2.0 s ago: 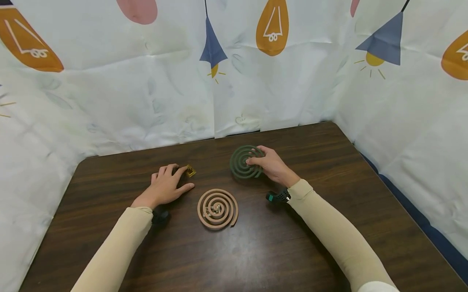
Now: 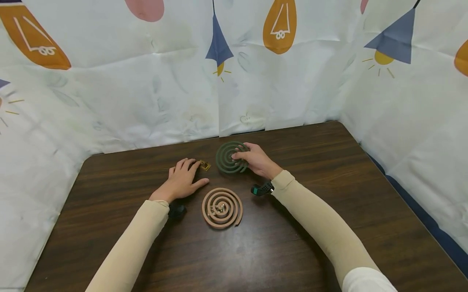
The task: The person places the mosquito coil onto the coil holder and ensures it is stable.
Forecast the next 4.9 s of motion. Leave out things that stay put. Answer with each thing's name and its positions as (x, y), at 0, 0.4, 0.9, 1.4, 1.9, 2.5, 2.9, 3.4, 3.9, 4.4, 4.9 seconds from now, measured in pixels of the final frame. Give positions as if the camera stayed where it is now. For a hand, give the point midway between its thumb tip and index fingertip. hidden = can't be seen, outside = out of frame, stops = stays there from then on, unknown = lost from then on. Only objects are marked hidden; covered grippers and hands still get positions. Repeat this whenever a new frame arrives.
dark green mosquito coil: (233, 157) (227, 157) (222, 159) (218, 160) (213, 161) (211, 162) stops
right hand: (229, 149) (226, 148) (221, 150) (216, 153) (209, 155) (205, 157) (205, 158) (207, 156) (207, 157) (204, 159) (204, 160)

